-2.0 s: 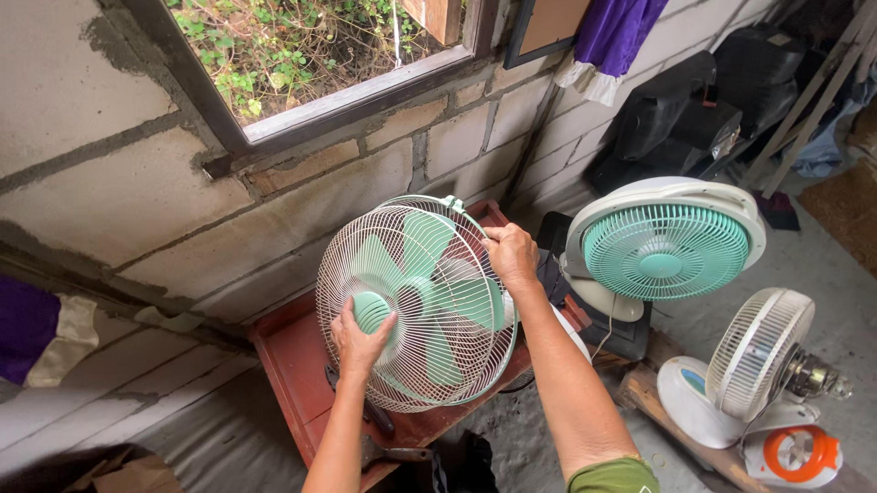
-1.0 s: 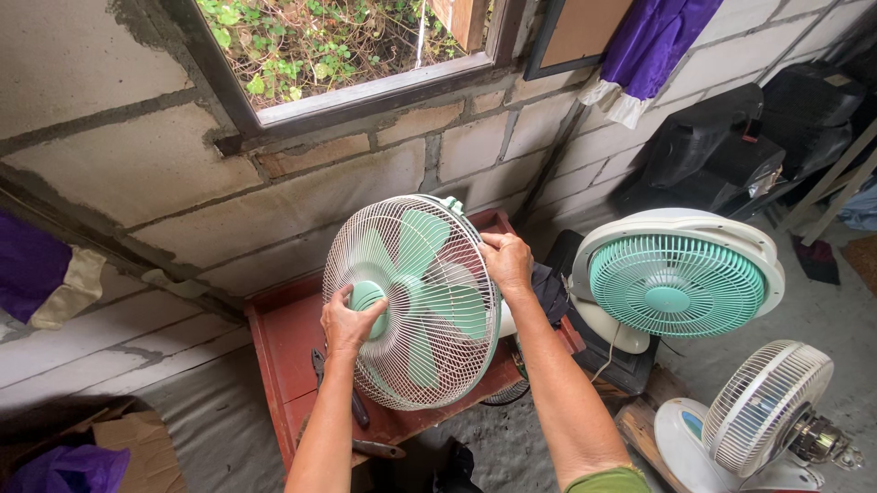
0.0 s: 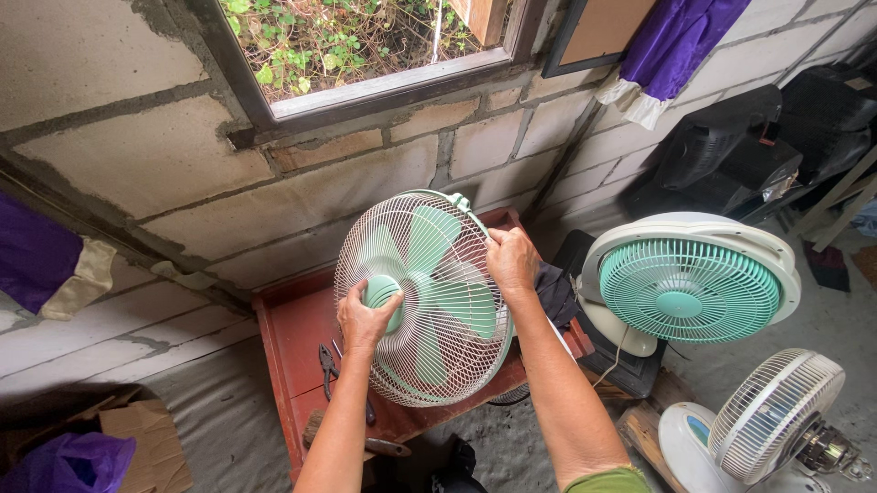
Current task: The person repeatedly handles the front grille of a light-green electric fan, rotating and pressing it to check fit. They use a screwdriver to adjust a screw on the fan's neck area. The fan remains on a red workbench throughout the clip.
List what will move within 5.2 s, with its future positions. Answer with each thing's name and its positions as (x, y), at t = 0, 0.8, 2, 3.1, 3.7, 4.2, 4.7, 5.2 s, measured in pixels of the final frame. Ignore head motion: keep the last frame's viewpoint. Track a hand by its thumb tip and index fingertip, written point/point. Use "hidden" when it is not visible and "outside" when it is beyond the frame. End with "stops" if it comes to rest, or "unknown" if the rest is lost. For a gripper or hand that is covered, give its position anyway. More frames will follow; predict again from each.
white wire front grille with green cap: (414, 300) (411, 302) (415, 301) (434, 288) (468, 261) (472, 254) stops
light-green plastic rim ring: (428, 299) (421, 300) (429, 298) (444, 287) (473, 273) (477, 267) stops
white desk fan with light-green blades: (447, 294) (441, 299) (447, 293) (459, 287) (492, 275) (495, 269) stops
left hand: (400, 297)/(364, 283) (377, 318)/(363, 298) (333, 322)/(359, 330) (336, 295)/(365, 295) (376, 244)/(381, 268) (385, 237)/(382, 267) (368, 249)/(385, 256) (375, 246)/(380, 248)
right hand: (486, 239)/(488, 231) (434, 279)/(494, 233) (443, 275)/(502, 230) (499, 259)/(549, 236) (555, 241)/(555, 241) (579, 237)/(575, 234) (577, 234)/(576, 229) (543, 223)/(570, 224)

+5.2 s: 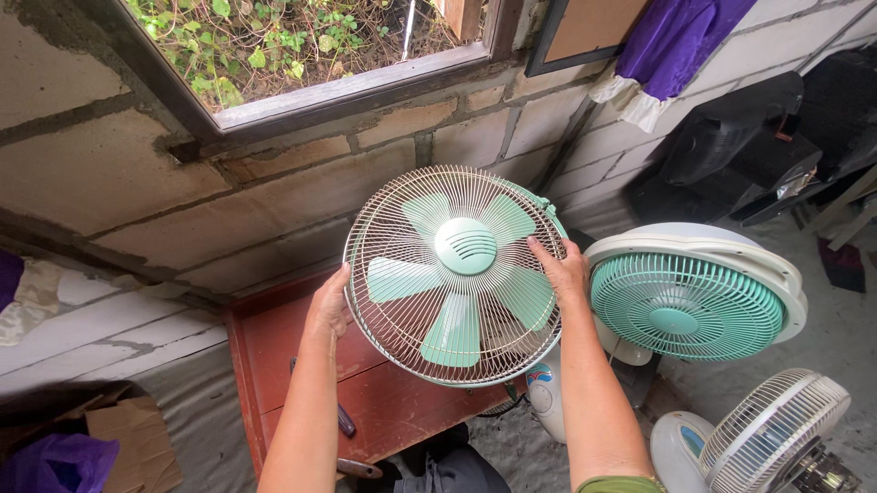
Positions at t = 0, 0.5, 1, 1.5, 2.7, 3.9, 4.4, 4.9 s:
left hand: (347, 264)/(356, 264) (349, 266)/(358, 267) (347, 270)/(360, 268) (340, 272)/(356, 274) (360, 262)/(342, 267) stops
right hand: (529, 242)/(561, 240) (524, 247)/(556, 236) (550, 239)/(565, 241) (554, 232)/(554, 230) (542, 237)/(560, 227) (542, 237)/(565, 222) stops

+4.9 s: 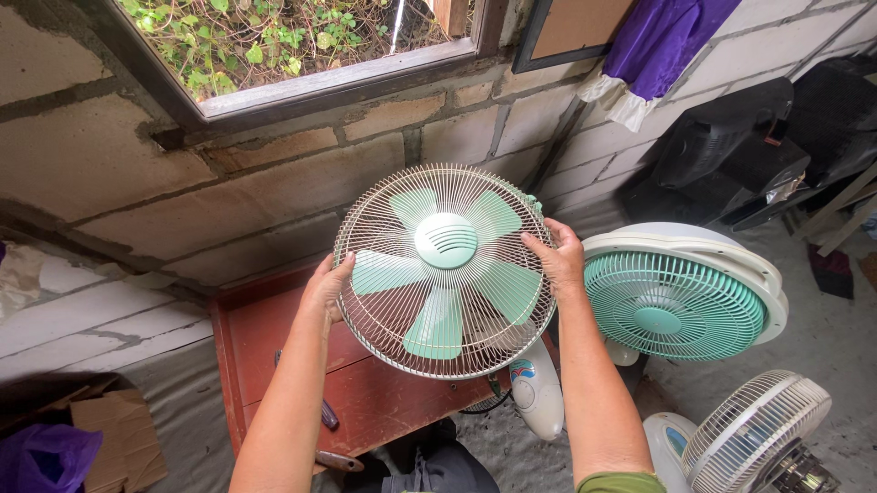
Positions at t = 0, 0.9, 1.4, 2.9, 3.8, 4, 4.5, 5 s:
white wire front grille with green cap: (444, 263) (441, 269) (443, 265) (439, 264) (419, 276) (405, 282) (376, 300) (369, 310)
light-green plastic rim ring: (447, 273) (446, 279) (446, 277) hidden hidden hidden (468, 301) (468, 301)
white desk fan with light-green blades: (459, 279) (459, 282) (460, 279) (459, 279) (450, 285) (437, 290) (424, 303) (421, 309)
left hand: (352, 255)/(349, 249) (345, 264)/(331, 262) (352, 257)/(335, 255) (340, 263)/(330, 257) (316, 285)/(318, 275) (306, 300)/(312, 288) (300, 307)/(321, 309) (299, 314)/(295, 327)
right hand: (523, 236)/(545, 217) (505, 251)/(542, 233) (514, 246)/(550, 244) (528, 238)/(554, 241) (506, 252)/(530, 255) (485, 255)/(513, 255) (456, 269)/(480, 262) (453, 282)/(458, 271)

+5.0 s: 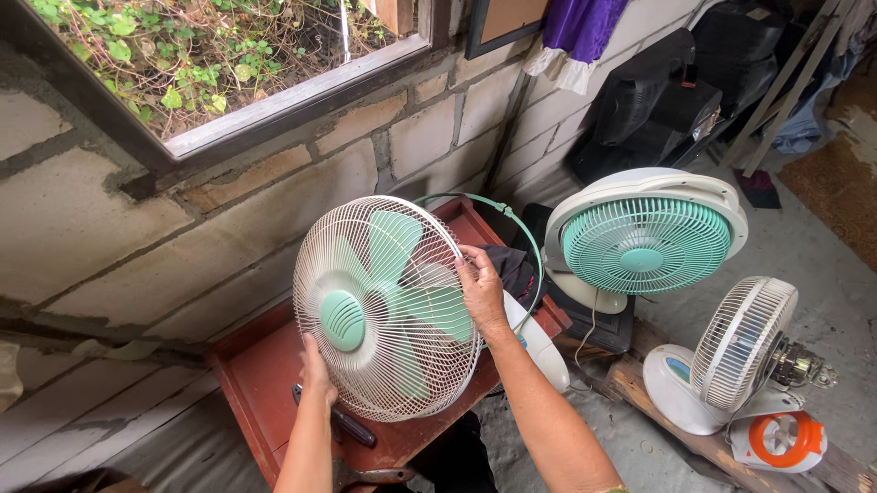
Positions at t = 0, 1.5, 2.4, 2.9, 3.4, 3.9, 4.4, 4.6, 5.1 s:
white wire front grille with green cap: (378, 310) (377, 327) (387, 320) (407, 301) (400, 301) (409, 295) (394, 327) (384, 332) (387, 324)
light-green plastic rim ring: (466, 277) (466, 277) (458, 275) (450, 285) (445, 279) (474, 250) (468, 305) (458, 308) (434, 304)
left hand: (308, 332)/(303, 349) (431, 310)/(396, 286) (457, 253)/(434, 230) (522, 229)/(508, 204) (512, 235)/(496, 216) (511, 231)/(503, 208) (440, 284)/(427, 259) (417, 302)/(397, 275) (393, 311)/(365, 285)
right hand: (457, 260)/(457, 250) (465, 272)/(466, 265) (522, 269)/(530, 261) (533, 278)/(544, 269) (532, 259)/(529, 251) (561, 229)/(559, 217) (538, 262)/(540, 245) (518, 272)/(521, 255) (483, 264)/(481, 246)

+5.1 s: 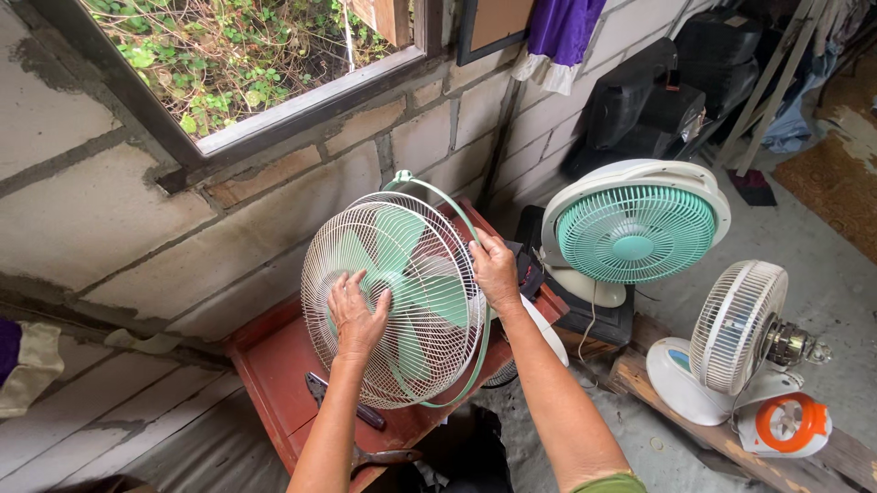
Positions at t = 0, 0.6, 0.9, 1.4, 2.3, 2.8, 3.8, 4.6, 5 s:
light-green plastic rim ring: (429, 290) (411, 290) (413, 293) (412, 287) stops
left hand: (389, 293)/(363, 271) (374, 292)/(351, 273) (376, 298)/(355, 280) (399, 318)/(363, 291) (406, 348)/(362, 337) (355, 352)/(330, 355) (371, 311)/(329, 291) (380, 304)/(338, 283) (379, 303)/(340, 285)
right hand: (471, 245)/(469, 229) (442, 254)/(444, 237) (445, 264)/(453, 254) (456, 257)/(462, 245) (448, 262)/(451, 238) (442, 262)/(448, 231) (460, 247)/(468, 231) (462, 256)/(462, 240) (418, 285)/(467, 236)

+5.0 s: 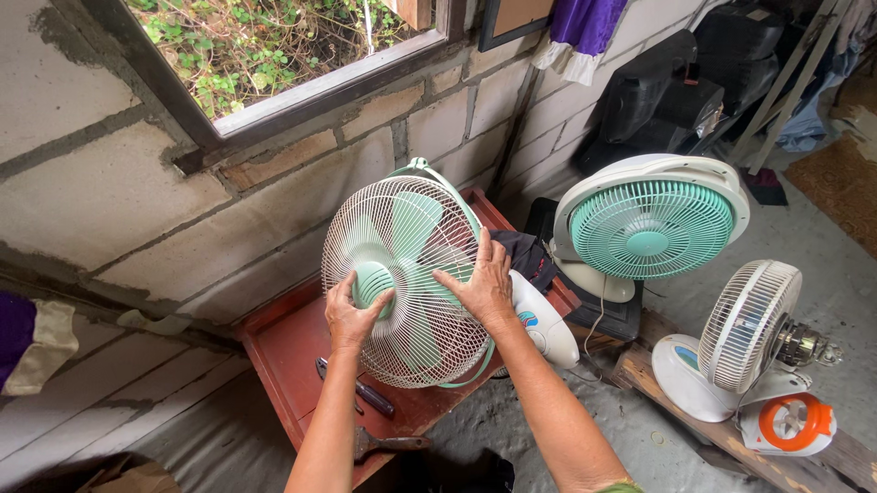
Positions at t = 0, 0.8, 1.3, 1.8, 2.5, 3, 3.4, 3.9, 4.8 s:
light-green plastic rim ring: (433, 274) (426, 267) (425, 267) (426, 268) (425, 274) (414, 277) (413, 283) (388, 261) (409, 275)
left hand: (392, 293)/(352, 273) (366, 346)/(347, 368) (355, 370)/(402, 356) (366, 366)/(381, 356) (340, 362)/(380, 360) (347, 353)/(355, 347) (351, 347)/(350, 339) (332, 341)/(332, 335) (344, 330)/(335, 339)
right hand: (434, 277)/(486, 228) (437, 267)/(481, 224) (438, 267)/(481, 223) (448, 264)/(486, 221) (461, 268)/(487, 224) (463, 268)/(485, 224) (469, 243)/(487, 224) (470, 222)/(468, 204) (488, 243)/(486, 220)

